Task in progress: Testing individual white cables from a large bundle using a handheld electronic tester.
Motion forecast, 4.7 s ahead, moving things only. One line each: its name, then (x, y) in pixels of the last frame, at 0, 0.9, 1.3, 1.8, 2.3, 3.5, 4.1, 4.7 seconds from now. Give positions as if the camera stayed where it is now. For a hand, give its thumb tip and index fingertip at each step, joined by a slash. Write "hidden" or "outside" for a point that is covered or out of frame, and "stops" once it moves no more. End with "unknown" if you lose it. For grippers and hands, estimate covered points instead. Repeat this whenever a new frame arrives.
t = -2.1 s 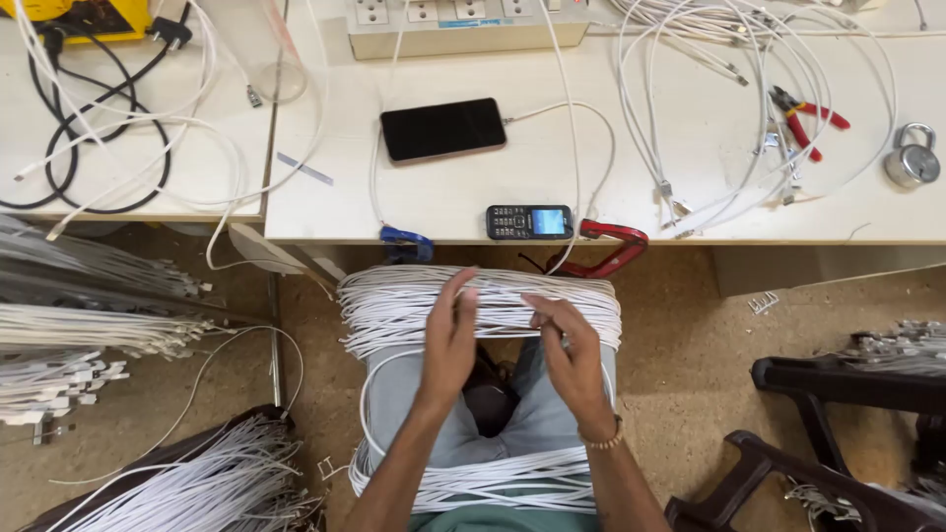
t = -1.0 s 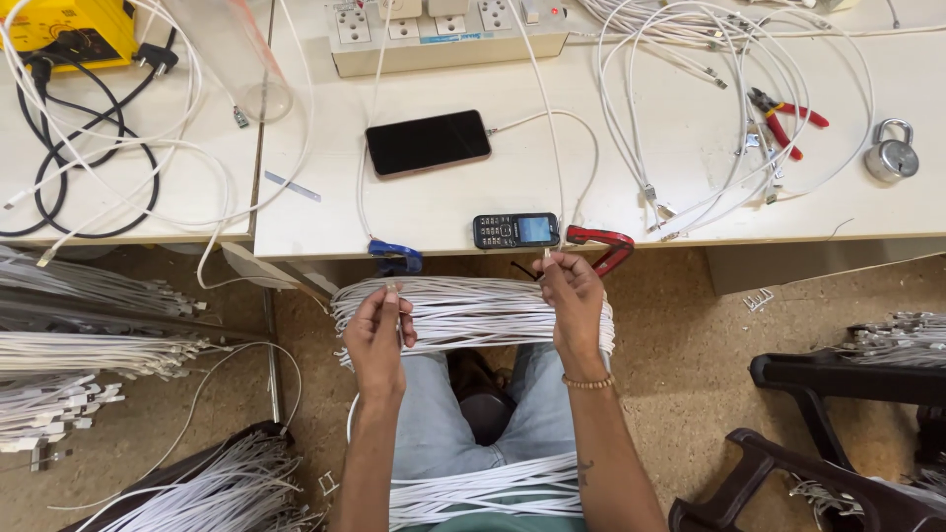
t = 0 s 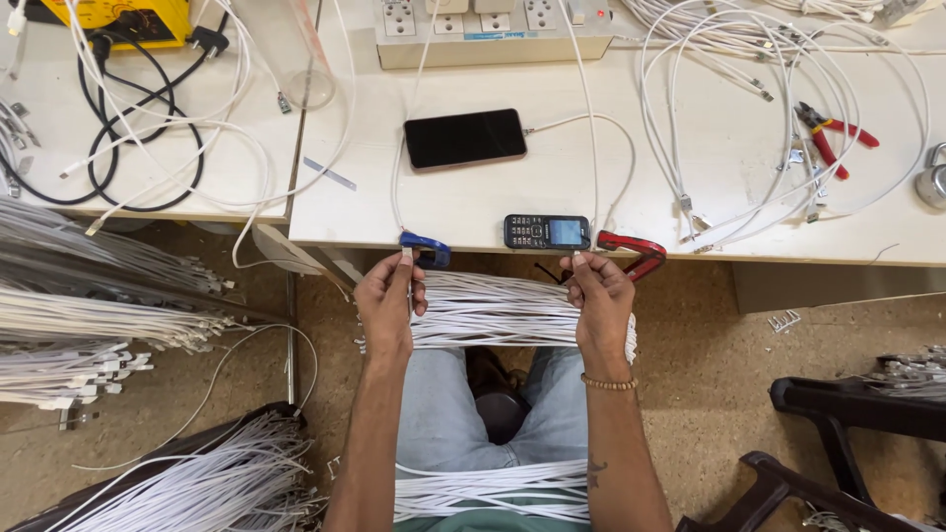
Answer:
white USB cable: hidden hidden hidden hidden (499, 344) (474, 460) (476, 474) (478, 474)
left hand: (406, 259)/(417, 259) (408, 243)/(423, 254) (408, 246)/(424, 258) (373, 368)/(363, 364) (435, 379)/(431, 367) (382, 308)/(371, 275) (425, 273)/(440, 271) (407, 260)/(422, 261)
right hand: (579, 256)/(575, 258) (575, 251)/(564, 257) (576, 252)/(566, 257) (658, 369)/(669, 377) (536, 335)/(524, 343) (587, 285)/(572, 280) (578, 258)/(564, 257) (579, 259)/(562, 260)

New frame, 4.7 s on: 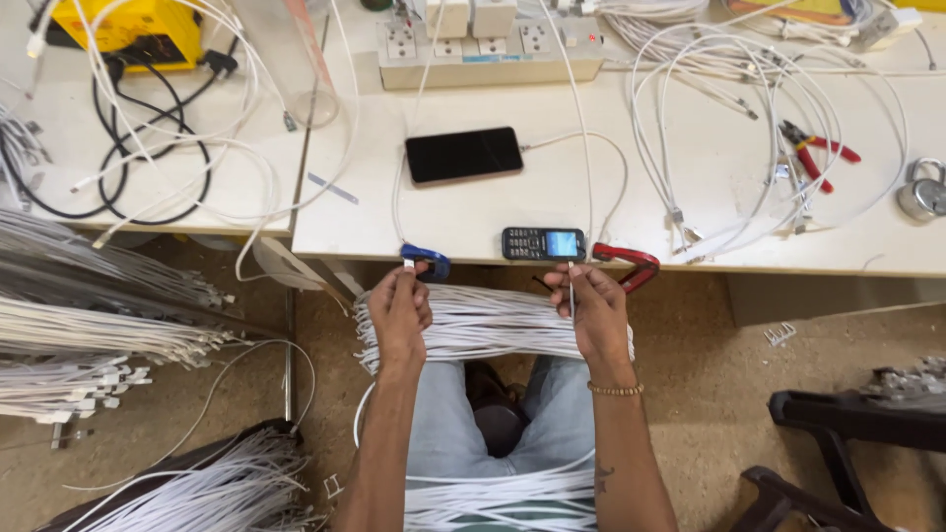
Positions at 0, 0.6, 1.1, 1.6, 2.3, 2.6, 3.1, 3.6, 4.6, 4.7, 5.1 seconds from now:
white USB cable: hidden hidden hidden hidden hidden hidden hidden (495, 355) (473, 482) (485, 478) (480, 493)
left hand: (411, 271)/(426, 272) (410, 262)/(427, 266) (411, 260)/(425, 266) (410, 263)/(425, 271) (407, 264)/(422, 274) (386, 352)/(387, 361) (382, 384)/(377, 373) (483, 385)/(490, 380) unknown
right hand: (577, 269)/(561, 270) (580, 265)/(566, 272) (575, 261)/(560, 269) (573, 263)/(560, 271) (571, 266)/(557, 275) (643, 356)/(645, 357) (601, 370)/(602, 373) (542, 349)/(530, 355) (817, 396)/(820, 397) (765, 364)/(766, 354) (572, 298)/(565, 274)

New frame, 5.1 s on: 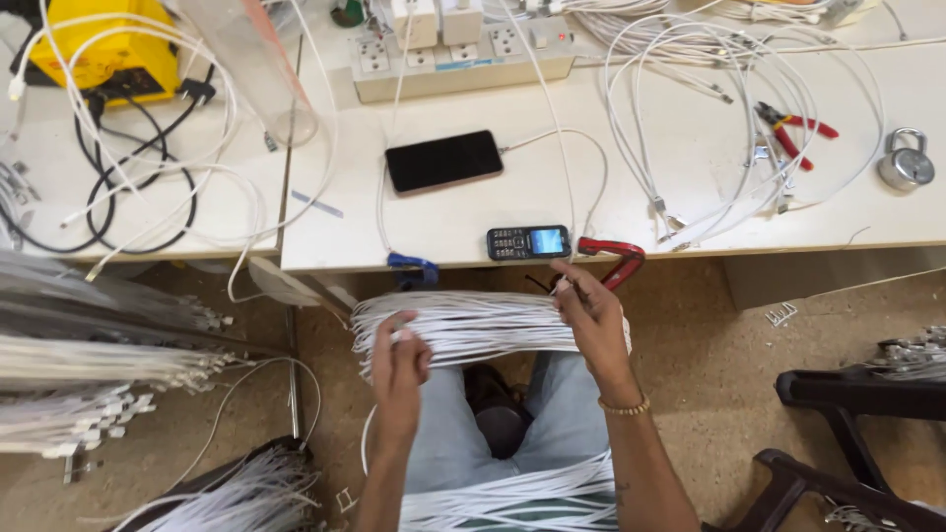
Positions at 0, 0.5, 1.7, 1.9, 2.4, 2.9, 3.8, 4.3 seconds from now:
left hand: (406, 331)/(419, 318) (450, 324)/(456, 319) (408, 278)/(409, 278) (408, 277)/(406, 277) (403, 278)/(409, 280) (396, 277)/(402, 282) (397, 270)/(403, 272) (400, 270)/(410, 278)
right hand: (562, 289)/(554, 266) (579, 275)/(568, 269) (570, 263)/(558, 267) stops

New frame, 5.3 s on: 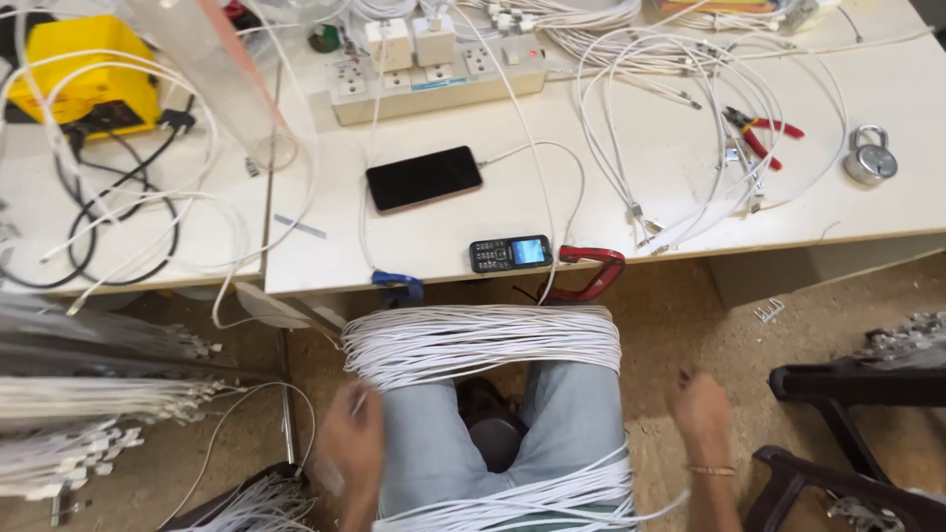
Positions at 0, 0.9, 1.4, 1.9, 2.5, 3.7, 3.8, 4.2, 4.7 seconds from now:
white USB cable: hidden (481, 385) (452, 424) (432, 486) (459, 495) stops
left hand: (374, 391)/(365, 380) (468, 400)/(486, 392) (135, 458)/(140, 473) (49, 507)/(69, 498) (394, 355)/(404, 331) (391, 343)/(404, 332) stops
right hand: (670, 371)/(675, 369) (544, 382)/(542, 385) (765, 344)/(749, 344) (715, 342)/(705, 333) (561, 297)/(542, 283) (545, 282)/(542, 277) stops

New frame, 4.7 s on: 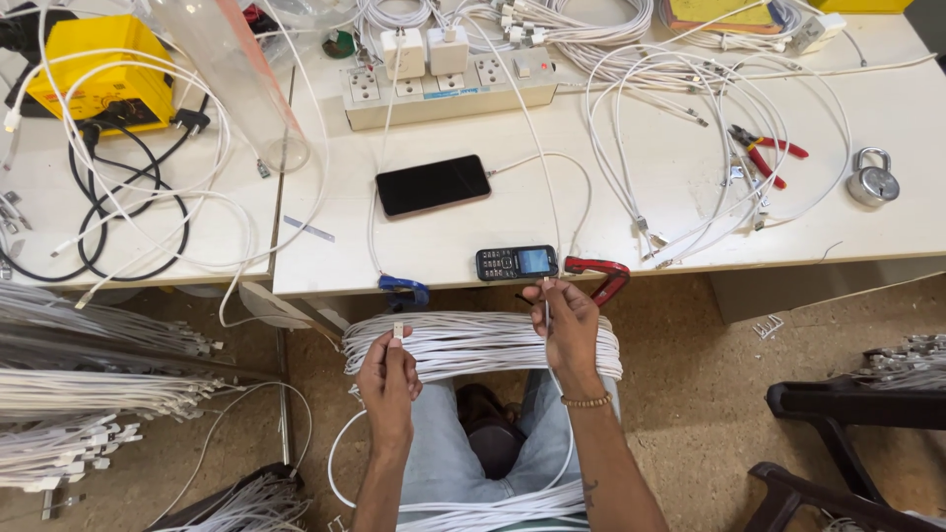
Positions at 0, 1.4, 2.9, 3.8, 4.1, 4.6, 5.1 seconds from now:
white USB cable: (458, 505) (461, 507) (465, 505) (469, 505) (470, 510) (468, 507) (492, 514)
left hand: (396, 342)/(412, 334) (384, 308)/(395, 307) (383, 294)/(390, 298) (383, 298)/(393, 297) (383, 297)/(392, 299) (380, 296)/(392, 298) (392, 376)/(396, 375)
right hand: (550, 285)/(541, 286) (545, 283)/(533, 288) (542, 282)/(532, 287) (543, 280)/(530, 288) (544, 280)/(533, 288) (546, 285)/(537, 296) (715, 438)/(731, 442)

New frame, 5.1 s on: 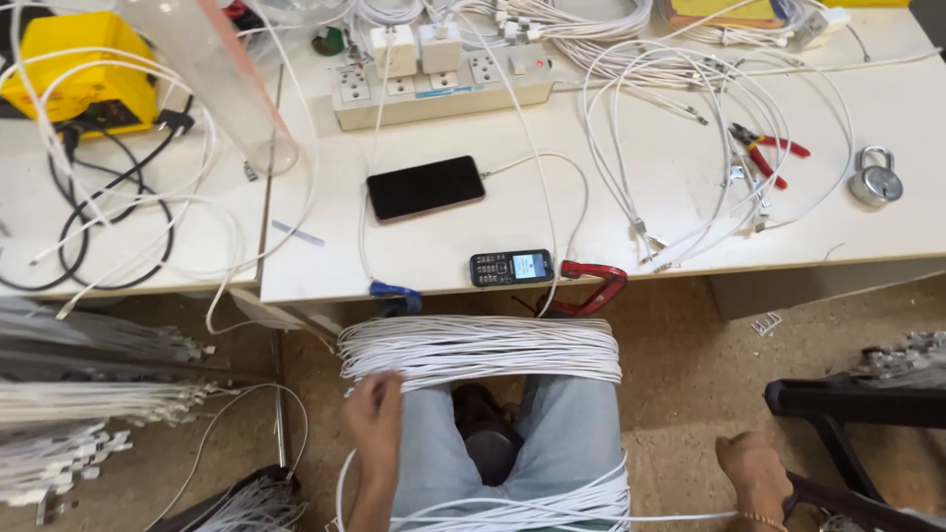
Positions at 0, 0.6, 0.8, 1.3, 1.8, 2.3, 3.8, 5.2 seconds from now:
white USB cable: hidden hidden (483, 371) (484, 390) (459, 425) (454, 505) (478, 519) (485, 514)
left hand: (394, 379)/(397, 378) (343, 430)/(321, 417) (398, 413)/(393, 396) (479, 412)/(487, 411) (200, 433)/(224, 466) (29, 456)/(64, 451) (387, 307)/(393, 310) (386, 295)/(393, 301)
right hand: (721, 439)/(737, 443) (523, 388)/(512, 392) (512, 367)/(500, 377) (517, 391)/(510, 401) (698, 367)/(683, 364) (735, 363)/(730, 364) (549, 282)/(538, 287) (551, 281)/(538, 289)

